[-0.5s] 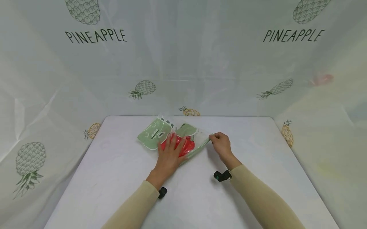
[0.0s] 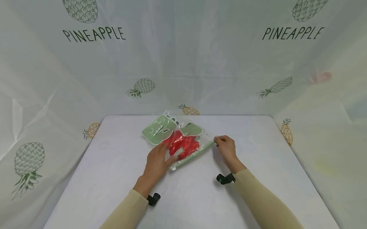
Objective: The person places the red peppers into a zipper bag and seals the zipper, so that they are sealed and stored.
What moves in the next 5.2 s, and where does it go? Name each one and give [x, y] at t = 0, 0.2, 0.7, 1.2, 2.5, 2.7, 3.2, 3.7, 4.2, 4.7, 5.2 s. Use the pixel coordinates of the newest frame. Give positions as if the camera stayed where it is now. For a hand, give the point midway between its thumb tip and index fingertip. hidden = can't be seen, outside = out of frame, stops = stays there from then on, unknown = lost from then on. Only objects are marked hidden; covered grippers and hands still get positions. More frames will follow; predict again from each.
left hand: [172, 152] [168, 158] [178, 170] [174, 163] [173, 167] [173, 167] [178, 168] [178, 168] [179, 169] [179, 172] [179, 172]
right hand: [218, 140] [219, 141] [219, 141] [222, 143] [220, 144] [215, 148] [190, 162] [180, 165] [179, 167] stops

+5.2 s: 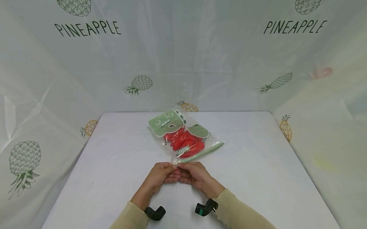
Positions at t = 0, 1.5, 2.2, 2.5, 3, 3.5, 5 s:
left hand: [179, 170] [174, 170] [170, 170] [167, 169] [163, 169] [161, 168] [158, 171]
right hand: [178, 167] [184, 164] [191, 161] [195, 159] [202, 158] [208, 156] [217, 170]

